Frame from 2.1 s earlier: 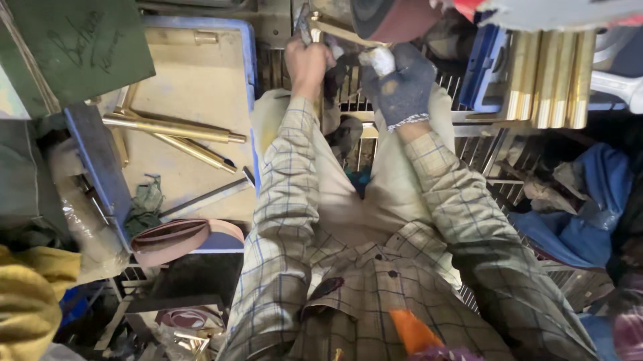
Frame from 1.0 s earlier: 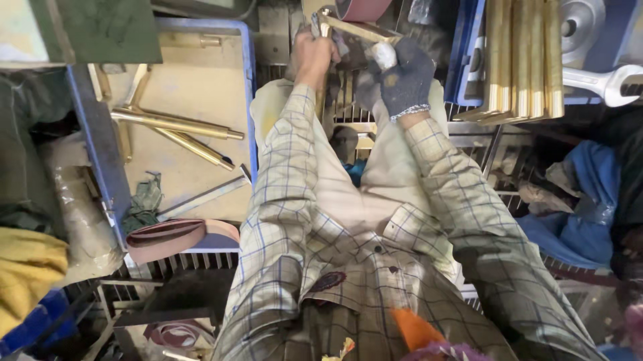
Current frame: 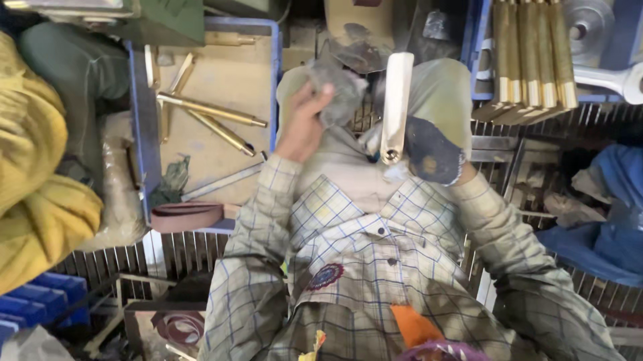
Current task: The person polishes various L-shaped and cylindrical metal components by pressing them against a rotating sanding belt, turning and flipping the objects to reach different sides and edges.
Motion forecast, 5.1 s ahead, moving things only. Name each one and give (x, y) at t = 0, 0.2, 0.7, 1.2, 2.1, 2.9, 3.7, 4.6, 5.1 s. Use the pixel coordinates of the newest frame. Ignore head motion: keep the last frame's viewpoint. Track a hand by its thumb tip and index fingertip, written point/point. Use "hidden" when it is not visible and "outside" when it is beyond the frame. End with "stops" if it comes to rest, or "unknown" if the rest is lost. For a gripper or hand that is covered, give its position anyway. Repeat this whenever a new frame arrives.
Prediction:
L-shaped brass spout: (396, 115) (380, 125) (388, 98) (390, 67) (369, 14) (365, 15) (357, 16) (376, 31) (360, 19)
grey cloth rag: (339, 92) (360, 78) (329, 99) (347, 90) (347, 35) (354, 28) (346, 29) (366, 32) (349, 26)
left hand: (325, 88)/(334, 77) (365, 91)/(374, 84) (340, 105)/(339, 94) (359, 120)/(357, 84) (358, 36)/(354, 30) (363, 23)/(363, 22) (352, 24)/(353, 25) (372, 18)/(375, 23) (351, 18)/(355, 23)
right hand: (387, 159)/(386, 118) (396, 151)/(391, 107) (395, 105)/(414, 76) (396, 57)/(397, 38) (382, 23)/(378, 7) (383, 21)/(380, 9) (375, 26)/(380, 25) (399, 34)/(404, 38) (381, 28)/(385, 25)

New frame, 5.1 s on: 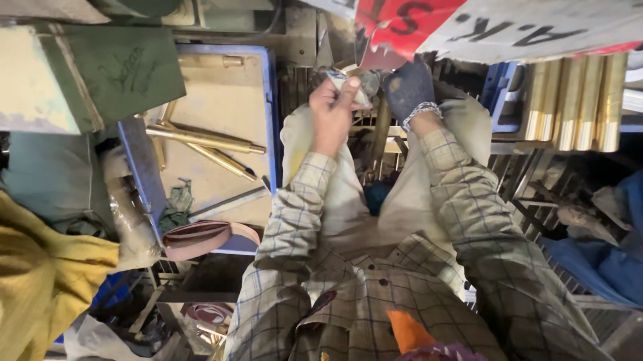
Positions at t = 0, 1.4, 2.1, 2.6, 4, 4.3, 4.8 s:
L-shaped brass spout: (364, 72) (384, 222) (367, 105) (362, 65) (355, 225) (354, 230) (369, 235)
grey cloth rag: (352, 87) (330, 235) (329, 123) (326, 80) (334, 223) (321, 221) (333, 233)
left hand: (354, 81)/(358, 83) (327, 246)/(336, 214) (333, 119)/(334, 106) (329, 68)/(329, 69) (367, 249)/(347, 215) (342, 231)/(341, 211) (332, 243)/(338, 219)
right hand: (388, 76)/(392, 72) (393, 224)/(425, 203) (380, 115)/(394, 91) (374, 73)/(383, 63) (361, 245)/(372, 227) (356, 255)/(373, 242) (373, 238)/(397, 214)

